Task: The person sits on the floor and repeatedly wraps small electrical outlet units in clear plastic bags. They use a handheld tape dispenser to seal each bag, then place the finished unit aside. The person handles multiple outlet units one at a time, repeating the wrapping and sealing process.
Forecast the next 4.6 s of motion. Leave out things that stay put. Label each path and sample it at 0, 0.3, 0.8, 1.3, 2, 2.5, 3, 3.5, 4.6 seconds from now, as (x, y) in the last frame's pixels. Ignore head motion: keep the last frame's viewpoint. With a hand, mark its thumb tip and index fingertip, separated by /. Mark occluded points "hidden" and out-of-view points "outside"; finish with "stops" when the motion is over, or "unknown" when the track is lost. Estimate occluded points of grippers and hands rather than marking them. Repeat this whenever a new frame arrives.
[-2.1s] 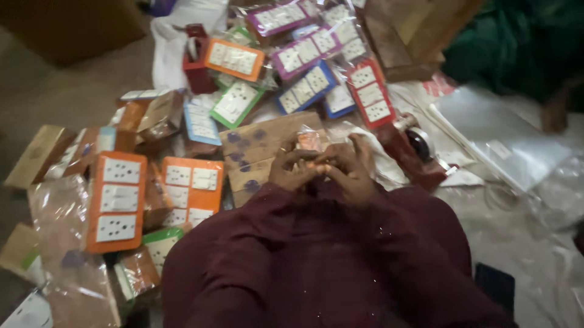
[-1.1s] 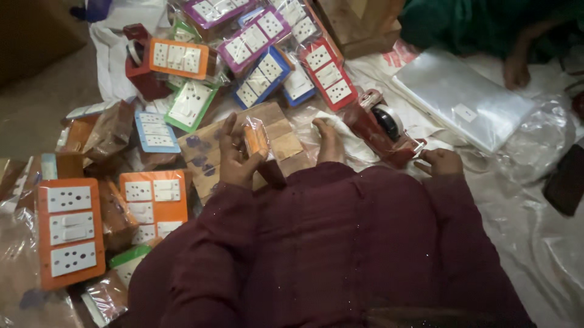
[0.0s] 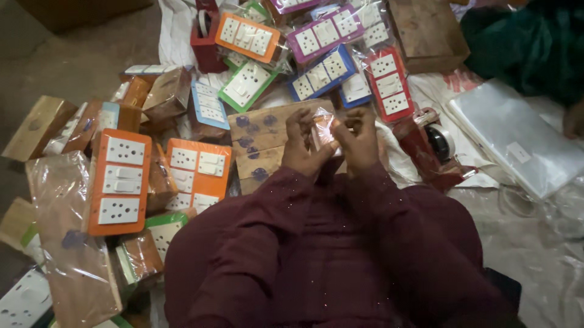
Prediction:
orange outlet unit in clear plastic: (323, 132) (323, 129) (323, 153) (317, 144) (325, 145) (323, 140) (313, 138) (316, 141) (340, 144)
left hand: (335, 148)/(305, 109) (328, 145)/(299, 104) (316, 138)/(313, 135) (319, 161)/(310, 129) (344, 171)/(356, 166) (346, 164)/(357, 160) (323, 163)/(310, 129) (317, 157)/(308, 137) (326, 164)/(322, 135)
right hand: (336, 128)/(351, 109) (330, 165)/(346, 126) (429, 138)/(433, 131) (458, 188)/(466, 168) (413, 160)/(407, 158) (361, 152)/(358, 142) (337, 169)/(349, 147) (457, 154)/(461, 152) (347, 150)/(358, 124)

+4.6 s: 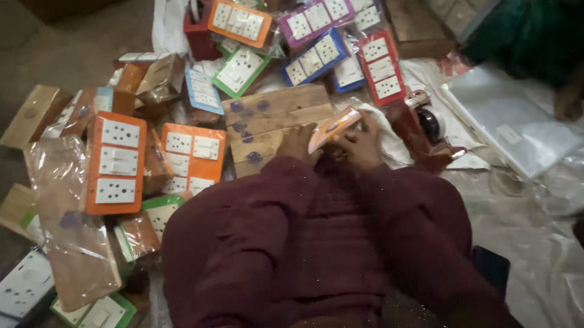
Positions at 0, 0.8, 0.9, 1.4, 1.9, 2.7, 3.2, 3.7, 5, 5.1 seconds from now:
orange outlet unit in clear plastic: (334, 130) (318, 131) (312, 133) (315, 128) (322, 127) (251, 146) (251, 146) (251, 146) (301, 120) (302, 119)
left hand: (320, 150)/(316, 121) (296, 148)/(297, 123) (293, 151)/(290, 129) (310, 140)/(299, 118) (319, 121)/(307, 94) outside (426, 25)/outside (376, 123)/(361, 73) (323, 123)/(309, 114) (326, 113)/(302, 117)
right hand: (340, 136)/(352, 109) (340, 132)/(351, 136) (384, 127)/(391, 128) (444, 140)/(446, 145) (343, 114)/(335, 122) (388, 117)/(393, 123) (382, 141)/(388, 146) (382, 144)/(370, 132) (326, 137)/(339, 125) (324, 132)/(337, 127)

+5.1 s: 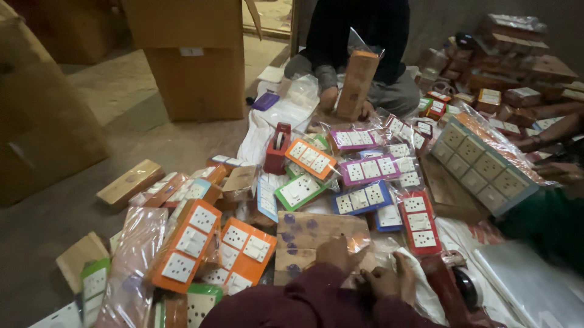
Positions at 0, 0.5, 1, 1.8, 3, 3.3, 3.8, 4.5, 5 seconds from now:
orange outlet unit in clear plastic: (349, 251) (158, 213) (128, 269) hidden hidden hidden hidden hidden outside
blue-faced wooden outlet unit in clear plastic: (360, 199) (360, 199) (360, 199) (360, 199) (360, 199) (367, 204) (362, 271) (345, 265) (340, 265)
left hand: (366, 249)/(342, 245) (163, 227)/(146, 211) (132, 289)/(104, 295) (92, 297)/(63, 299) outside/(344, 314) (350, 322)/(347, 303) (354, 286)/(348, 258) (328, 269)/(327, 254) (301, 257)/(300, 252)
right hand: (358, 265)/(370, 263) (364, 266)/(370, 269) outside (354, 270)/(341, 260) (396, 211)/(410, 205) (394, 206)/(398, 209) (395, 242)/(390, 251) (370, 254)/(366, 251) (378, 250)/(376, 247)

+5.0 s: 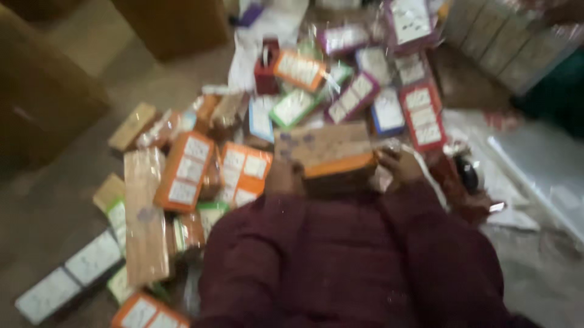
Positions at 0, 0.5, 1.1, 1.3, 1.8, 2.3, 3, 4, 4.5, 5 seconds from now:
blue-faced wooden outlet unit in clear plastic: (339, 170) (345, 164) (346, 171) (344, 174) (348, 166) (344, 169) (340, 167) (336, 167) (335, 165) (325, 164)
left hand: (302, 169)/(300, 164) (298, 159)/(301, 156) (301, 169)/(299, 165) (285, 160)/(279, 157) (340, 172)/(339, 164) (331, 176)/(334, 175) (335, 166)/(333, 165) (332, 159)/(334, 152) (338, 158)/(337, 154) (303, 161)/(308, 158)
right hand: (380, 152)/(379, 150) (404, 142)/(401, 142) (409, 145)/(403, 150) (406, 145)/(402, 149) (394, 150)/(389, 154) (408, 145)/(411, 142) (365, 164)/(360, 162) (372, 119)/(378, 96) (350, 170)/(346, 165) (347, 172)/(344, 166)

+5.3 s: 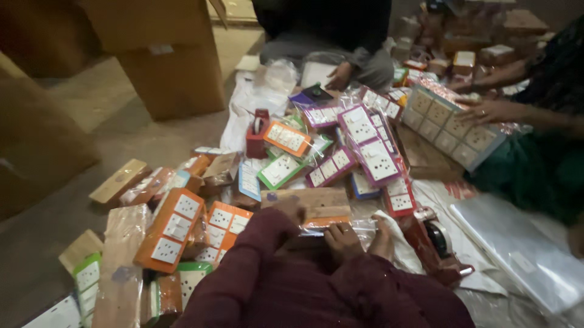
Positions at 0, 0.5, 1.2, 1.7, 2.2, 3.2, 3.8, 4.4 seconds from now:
left hand: (305, 216)/(306, 213) (321, 230)/(318, 218) (328, 228)/(324, 221) (324, 227)/(320, 219) (326, 230)/(320, 218) (326, 229)/(320, 220) (309, 240)/(304, 222) (311, 243)/(305, 219)
right hand: (339, 231)/(341, 220) (374, 221)/(379, 211) (377, 215)/(375, 203) (377, 214)/(375, 205) (370, 211)/(367, 207) (351, 229)/(358, 221) (363, 218)/(367, 209) (443, 265)/(452, 261)

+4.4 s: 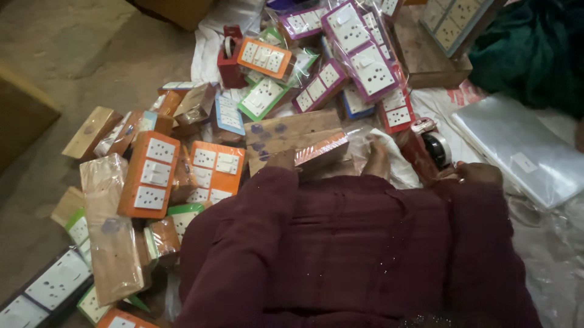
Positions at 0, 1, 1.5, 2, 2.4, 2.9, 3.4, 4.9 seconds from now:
blue-faced wooden outlet unit in clear plastic: (318, 152) (332, 145) (323, 151) (317, 158) (319, 149) (316, 154) (338, 151) (330, 140)
left hand: (304, 168)/(295, 146) (309, 163)/(306, 149) (307, 166)/(299, 154) (308, 173)/(299, 159) (328, 163)/(313, 146) (328, 171)/(319, 146) (337, 171)/(322, 138) (322, 157)/(324, 134)
right hand: (439, 173)/(448, 168) (312, 156)/(317, 166) (322, 176)/(337, 175) (348, 135)/(349, 136) (324, 140)/(332, 135) (311, 137)/(319, 146) (356, 130)/(344, 114) (349, 155)/(342, 138)

